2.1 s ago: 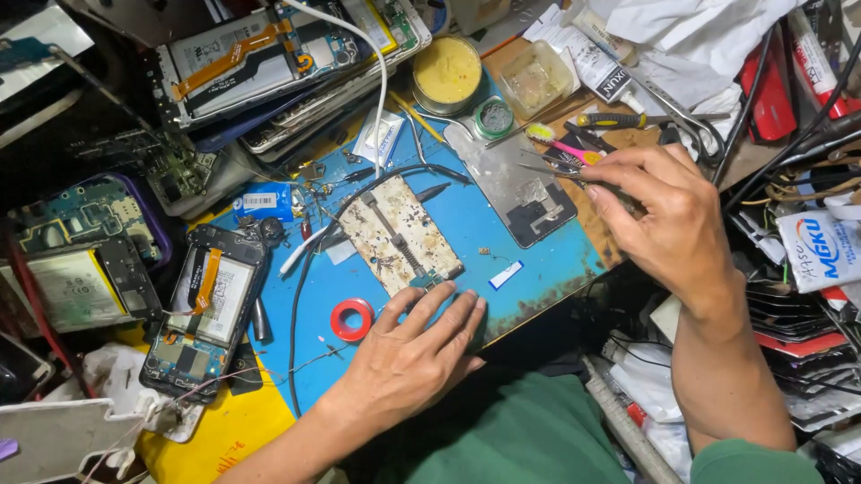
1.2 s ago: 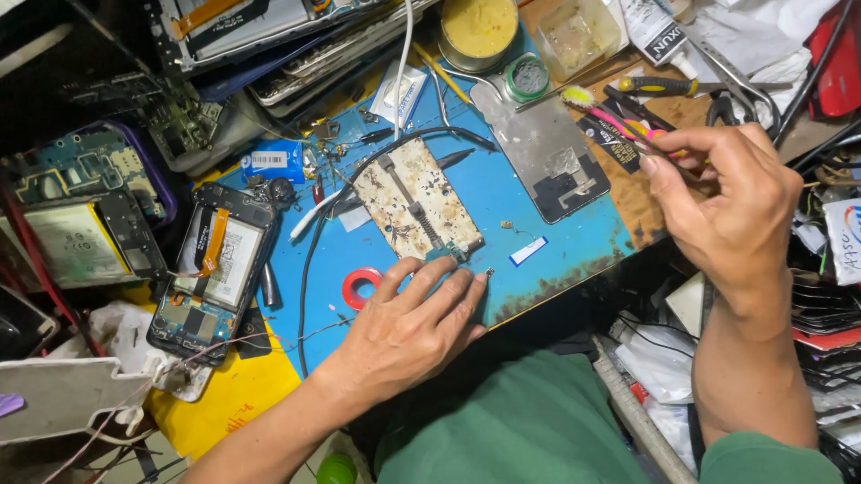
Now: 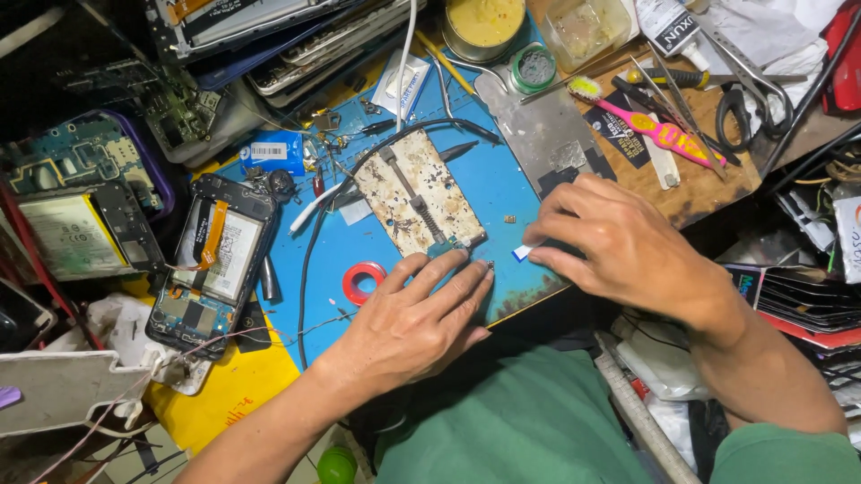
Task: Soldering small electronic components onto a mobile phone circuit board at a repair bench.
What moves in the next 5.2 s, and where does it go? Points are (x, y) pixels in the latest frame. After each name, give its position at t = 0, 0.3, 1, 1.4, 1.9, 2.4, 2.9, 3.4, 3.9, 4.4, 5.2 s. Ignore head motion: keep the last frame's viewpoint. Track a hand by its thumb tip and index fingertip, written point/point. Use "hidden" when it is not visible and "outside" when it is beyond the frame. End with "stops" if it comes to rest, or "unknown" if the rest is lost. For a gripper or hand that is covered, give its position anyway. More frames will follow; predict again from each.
small blue and white strip: (525, 251) (521, 254) (590, 160) (587, 153) (585, 159) (499, 257) (503, 256) (504, 249) (503, 251) (502, 254) (552, 209)
right hand: (525, 257)/(533, 238) (525, 255)/(538, 246) (599, 162)/(597, 154) (592, 152)/(593, 145) (592, 161)/(590, 155) (506, 258)/(505, 251) (521, 263)/(506, 252) (519, 260)/(506, 254) (517, 262)/(503, 259) (511, 263)/(503, 260) (561, 218)/(553, 209)

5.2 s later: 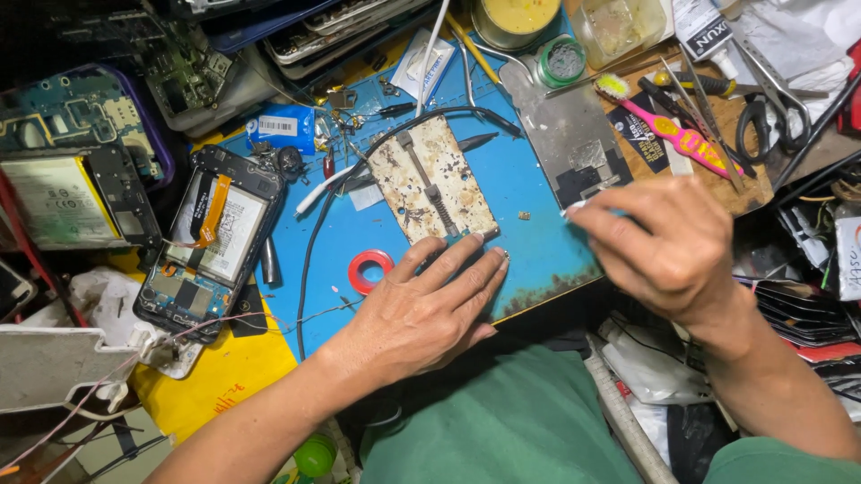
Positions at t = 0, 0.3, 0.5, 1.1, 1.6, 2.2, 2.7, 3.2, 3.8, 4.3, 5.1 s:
small blue and white strip: (573, 208) (610, 153) (607, 153) (608, 160) (523, 251) (524, 245) (518, 220) (511, 232) (571, 245) (580, 239) (531, 237)
left hand: (499, 328)/(503, 264) (498, 328)/(504, 264) (499, 329)/(503, 265) (497, 328)/(504, 265) (496, 326)/(502, 264) (496, 323)/(505, 266) (497, 326)/(501, 263) (496, 324)/(501, 265) (498, 252)/(487, 256) (506, 256)/(503, 260) (494, 251)/(500, 239)
right hand: (583, 219)/(575, 209) (622, 152)/(616, 147) (624, 150)/(617, 145) (620, 159)/(617, 155) (529, 258)/(527, 249) (535, 262)/(525, 249) (530, 259)/(526, 248) (515, 227)/(518, 217) (570, 256)/(584, 252) (581, 245)/(583, 239) (528, 258)/(520, 261)

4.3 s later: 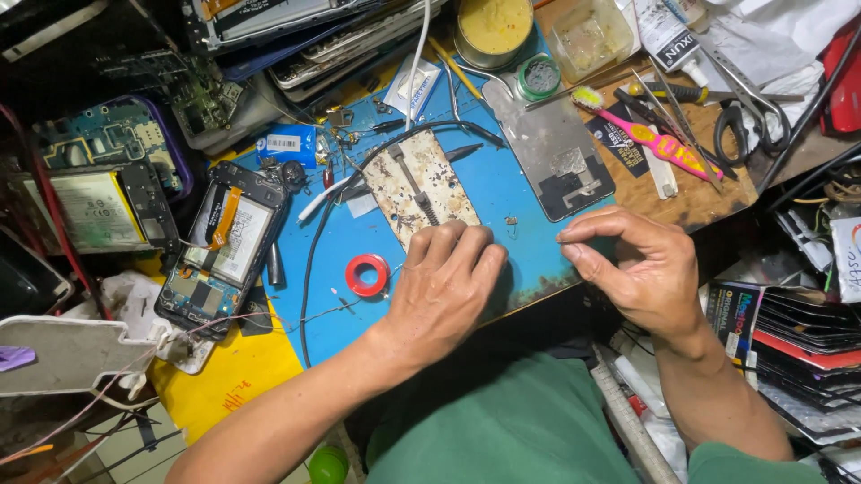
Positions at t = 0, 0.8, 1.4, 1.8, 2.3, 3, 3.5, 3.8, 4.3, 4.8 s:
small blue and white strip: (561, 239) (511, 236) (506, 240) (507, 239) (508, 238) (585, 158) (573, 168) (559, 192) (512, 244) (509, 243)
left hand: (491, 257)/(489, 261) (477, 251)/(484, 240) stops
right hand: (562, 245)/(563, 239) (507, 256)/(497, 259) (499, 256)/(489, 264) (499, 256)/(496, 260) (498, 256)/(494, 260) (591, 156)/(587, 157) (579, 169)/(578, 162) (560, 191)/(561, 191) (508, 256)/(494, 266) (502, 259)/(488, 264)

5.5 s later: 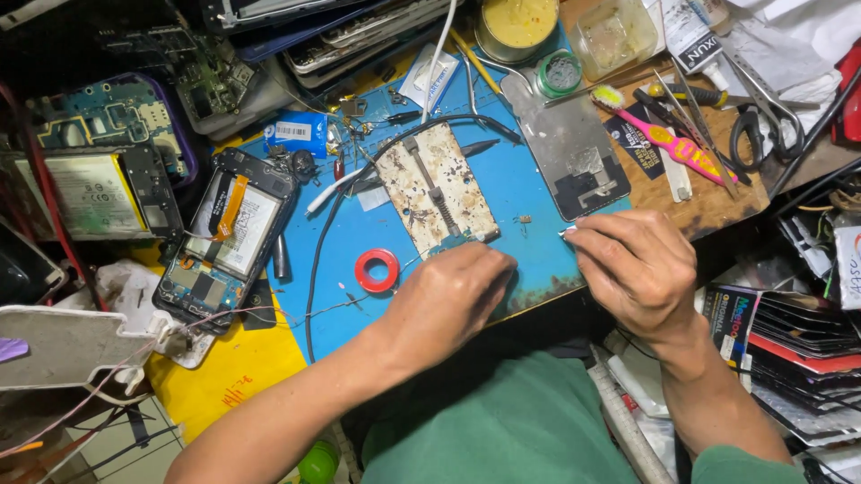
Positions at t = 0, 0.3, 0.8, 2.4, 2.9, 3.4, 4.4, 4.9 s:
blue soldering iron: hidden hidden hidden hidden hidden outside (689, 122) (719, 160)
left hand: (499, 280)/(510, 270) (491, 271)/(501, 266) (483, 275)/(486, 261) (511, 330)/(511, 315) (507, 324)/(506, 308) (505, 305)/(498, 290) (494, 288)/(496, 264) (489, 278)/(490, 260)
right hand: (577, 233)/(568, 236) (583, 238)/(569, 240) (697, 244)/(706, 248) unknown

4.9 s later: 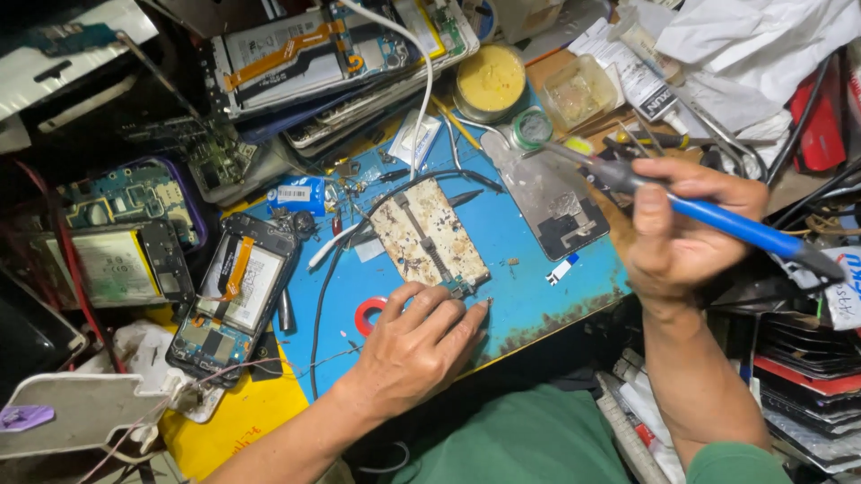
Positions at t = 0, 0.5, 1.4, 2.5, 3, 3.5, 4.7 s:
blue soldering iron: (679, 204) (640, 331) (628, 329) (623, 333) stops
left hand: (481, 321)/(481, 304) (465, 313)/(481, 298) stops
right hand: (649, 186)/(689, 184) (621, 325)/(649, 318) (606, 323)/(630, 318) (601, 329)/(626, 326) stops

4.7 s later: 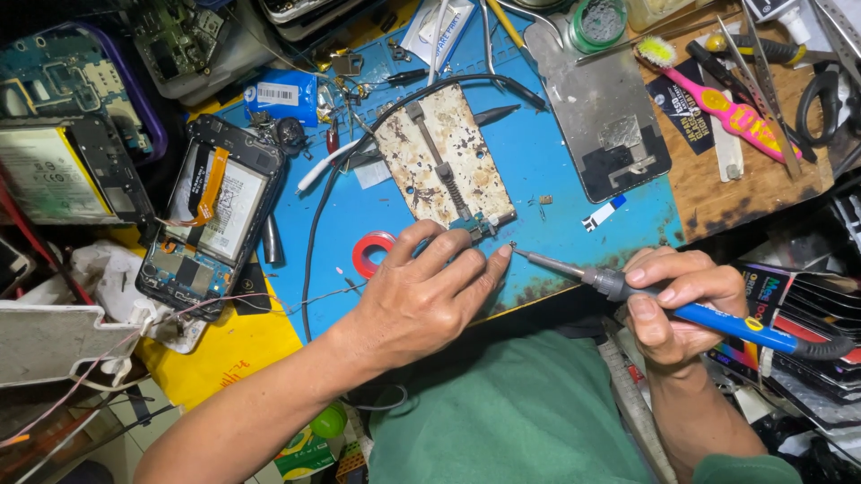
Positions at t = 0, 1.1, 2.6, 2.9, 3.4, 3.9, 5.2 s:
blue soldering iron: (666, 302) (666, 305) (660, 328) (661, 330) (658, 331) (654, 336) (736, 99)
right hand: (639, 294)/(673, 297) (637, 294)/(670, 301) (625, 313)/(660, 322) (631, 316)/(666, 325) (625, 317)/(661, 327) (624, 322)/(660, 332) (707, 64)/(739, 75)

